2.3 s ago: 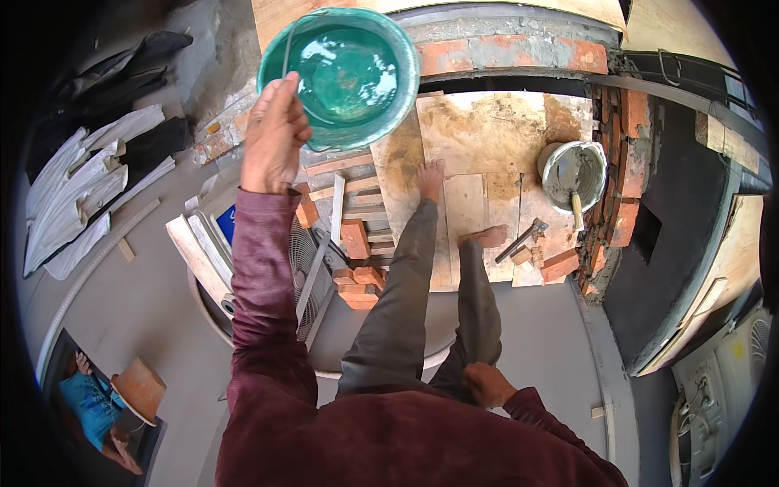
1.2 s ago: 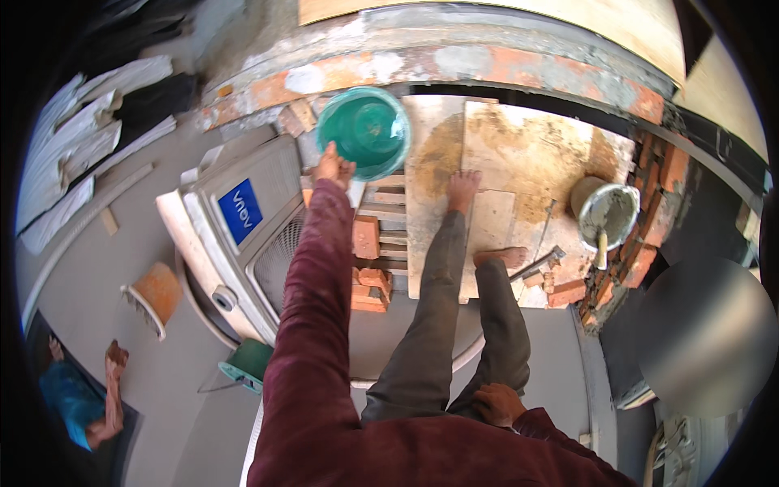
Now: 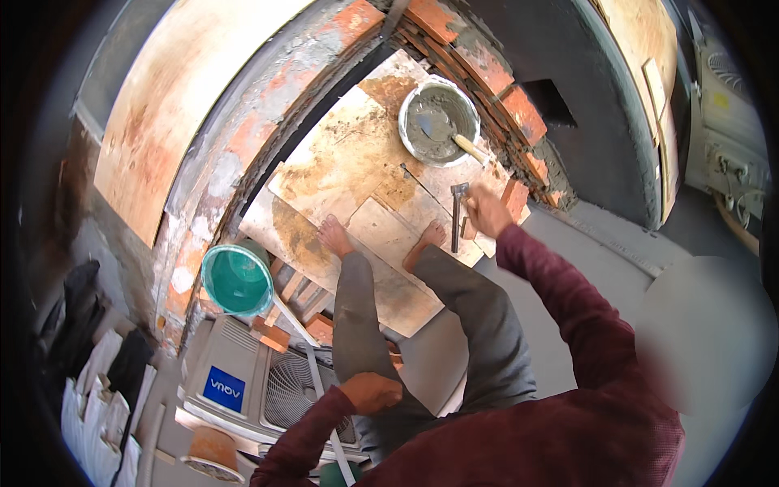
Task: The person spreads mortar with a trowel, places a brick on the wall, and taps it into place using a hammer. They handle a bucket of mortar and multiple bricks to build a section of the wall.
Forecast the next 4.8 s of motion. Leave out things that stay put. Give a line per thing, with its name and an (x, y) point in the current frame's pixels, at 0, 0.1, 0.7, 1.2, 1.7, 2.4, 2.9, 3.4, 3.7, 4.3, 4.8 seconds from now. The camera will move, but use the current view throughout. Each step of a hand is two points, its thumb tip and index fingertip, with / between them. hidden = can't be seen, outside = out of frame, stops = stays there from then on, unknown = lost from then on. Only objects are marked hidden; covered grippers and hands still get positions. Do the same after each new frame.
white mortar bucket: (438, 123) (438, 123) (444, 128) (451, 136) (461, 138) (463, 144) (461, 142) (459, 140) (459, 138) (465, 143) (458, 138)
wooden-handled trowel: (455, 139) (455, 139) (464, 153) (451, 165) (485, 153) (473, 167) (485, 154) (453, 169) (464, 165) (474, 160) (460, 156)
left hand: (395, 400)/(391, 398) (389, 313)/(385, 312) (423, 94)/(424, 85) (432, 104)/(431, 91) (454, 108)/(452, 97) (464, 117)/(465, 105) (459, 113)/(460, 101) (448, 108)/(448, 95) (448, 106)/(448, 94) (459, 112)/(460, 101) (442, 104)/(442, 93)
right hand: (468, 206)/(469, 197) (467, 165)/(476, 150) (489, 174)/(482, 158) (459, 176)/(452, 178) (509, 171)/(500, 156) (481, 177)/(474, 174) (507, 171)/(495, 154) (456, 190)/(450, 177) (476, 172)/(462, 173) (487, 180)/(480, 162) (471, 165)/(456, 165)

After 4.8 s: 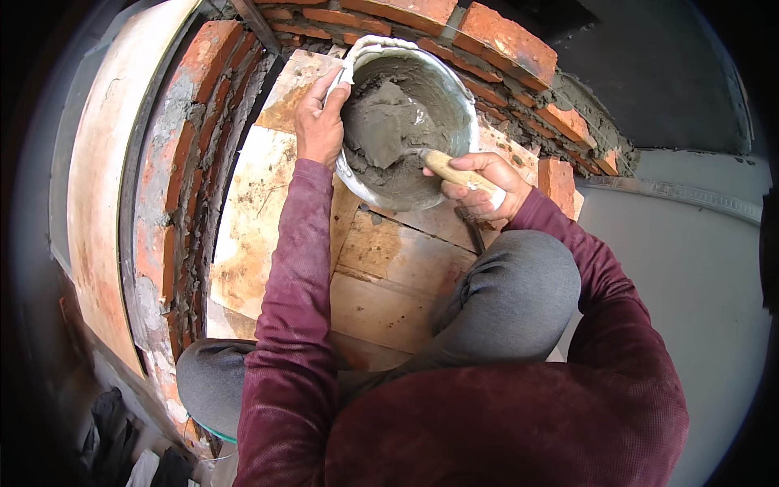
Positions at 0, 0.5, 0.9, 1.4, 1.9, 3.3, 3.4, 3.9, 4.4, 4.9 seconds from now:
white mortar bucket: (404, 124) (415, 122) (416, 124) (422, 123) (410, 131) (399, 128) (411, 128) (432, 136) (435, 137) (412, 128)
wooden-handled trowel: (420, 153) (440, 159) (471, 134) (474, 162) (458, 147) (447, 154) (459, 164) (488, 146) (462, 186) (443, 181)
left hand: (345, 85)/(342, 70) (362, 80)/(357, 66) (366, 81)/(362, 67) (378, 77)/(373, 63) (371, 88)/(369, 68) (350, 87)/(342, 71) (355, 88)/(347, 71) (388, 87)/(382, 68) (396, 86)/(391, 66) (360, 78)/(355, 64)
right hand: (452, 161)/(427, 173) (455, 171)/(454, 161) (491, 140)/(489, 123) (508, 177)/(497, 158) (493, 177)/(472, 157) (474, 166)/(470, 174) (471, 172)/(469, 180) (522, 174)/(514, 160) (487, 214)/(471, 192) (479, 216)/(456, 187)

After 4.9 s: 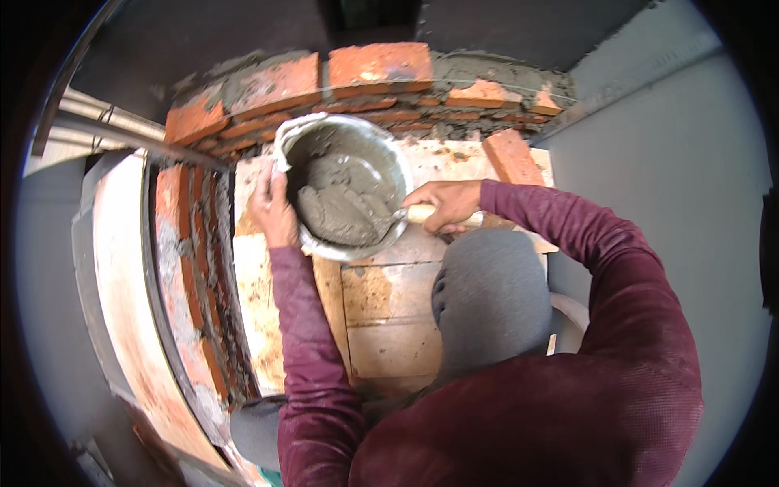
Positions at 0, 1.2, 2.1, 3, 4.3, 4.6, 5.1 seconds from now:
white mortar bucket: (341, 186) (315, 196) (319, 195) (339, 186) (340, 185) (324, 188) (315, 192)
wooden-handled trowel: (386, 217) (531, 147) (517, 132) (455, 165) (385, 213) (444, 167) (562, 95)
left hand: (277, 173)/(272, 161) (248, 197)/(248, 185) (254, 192)/(252, 180) (280, 170)/(273, 157) (267, 171)/(266, 159) (256, 178)/(256, 163) (250, 192)/(249, 179)
right hand: (430, 231)/(402, 215) (545, 170)/(544, 161) (522, 151)/(524, 150) (473, 212)/(478, 197) (426, 238)/(401, 211) (480, 211)/(460, 186) (564, 101)/(552, 100)

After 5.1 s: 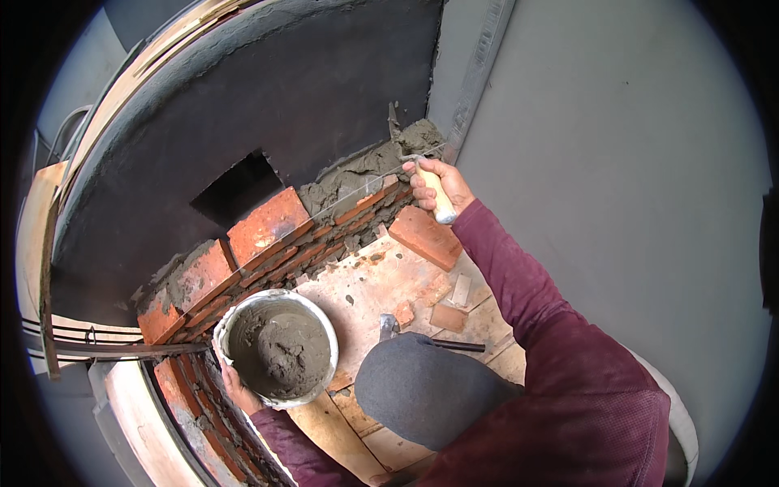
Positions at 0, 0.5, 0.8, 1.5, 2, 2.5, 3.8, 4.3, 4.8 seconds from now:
white mortar bucket: (276, 348) (272, 348) (275, 349) (301, 329) (305, 329) (304, 330) (274, 352) (272, 355) (278, 347)
wooden-handled trowel: (413, 162) (427, 198) (433, 182) (316, 295) (314, 290) (334, 355) (445, 169) (427, 201) (372, 240)
left hand: (227, 370)/(222, 358) (222, 366)/(219, 354) (226, 373)/(221, 361) (245, 337)/(236, 325) (253, 334)/(245, 321) (254, 336)/(245, 322) (222, 374)/(220, 363) (226, 378)/(223, 368) (225, 367)/(222, 356)
right hand: (417, 166)/(407, 173) (436, 224)/(446, 218) (425, 200)/(429, 204) (358, 301)/(348, 294) (352, 299)/(343, 292) (358, 360)/(348, 351) (474, 203)/(482, 195) (442, 223)/(447, 218) (379, 262)/(378, 263)

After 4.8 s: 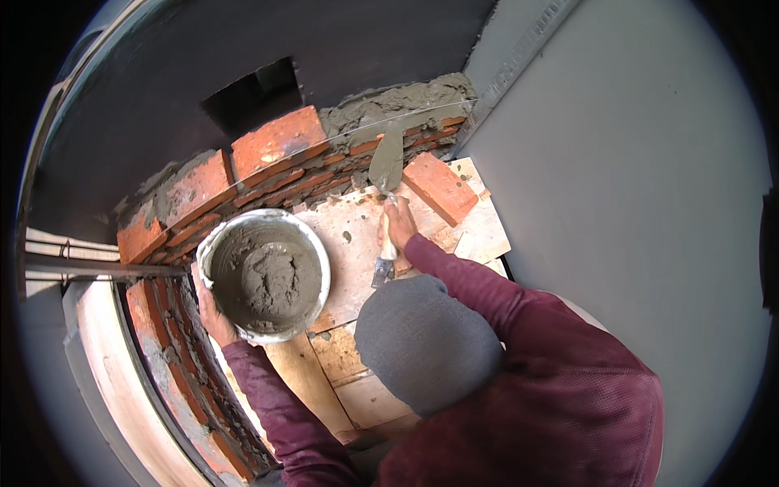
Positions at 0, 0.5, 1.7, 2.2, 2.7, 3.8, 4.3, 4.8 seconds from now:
white mortar bucket: (264, 275) (282, 269) (301, 263) (267, 273) (269, 286) stops
wooden-handled trowel: (387, 178) (286, 221) (329, 285) (365, 217) (433, 66) (507, 74) (410, 153) (357, 231)
left hand: (204, 289)/(203, 277) (232, 253)/(227, 239) (248, 253)/(242, 238) (207, 283)/(206, 270) (162, 306)/(173, 300) (203, 367)/(204, 366) (200, 372)/(199, 369) (192, 411)/(193, 414)
right hand: (390, 201)/(388, 203) (328, 234)/(320, 225) (358, 299)/(345, 285) (418, 230)/(398, 223) (465, 88)/(463, 81) (529, 79)/(535, 78) (402, 169)/(397, 177) (377, 254)/(381, 245)

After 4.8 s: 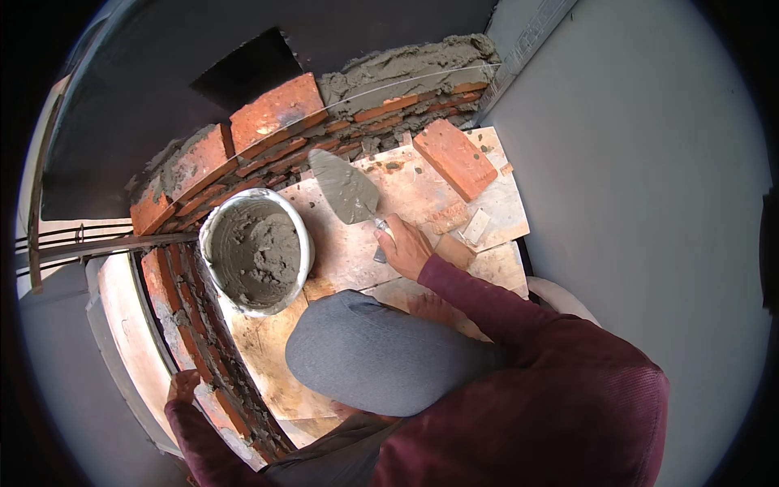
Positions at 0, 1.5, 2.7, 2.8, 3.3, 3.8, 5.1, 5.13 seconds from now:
wooden-handled trowel: (358, 201) hidden (289, 238) stops
whole red brick: (455, 159) (428, 167) (391, 61) (385, 61) (387, 64) (384, 65) (377, 69) (376, 70)
left hand: (198, 371)/(200, 374) (389, 202)/(435, 124) (366, 91)/(387, 40) (366, 92)/(384, 42) (369, 97)/(378, 48) (360, 99)/(375, 50) (339, 91)/(342, 61) (338, 91)/(341, 61)
right hand: (377, 227)/(383, 217) (453, 195)/(431, 130) (427, 272)/(424, 259) (427, 274)/(424, 260) (430, 277)/(428, 263) (433, 277)/(432, 263) (430, 282)/(428, 257) (428, 281)/(426, 257)

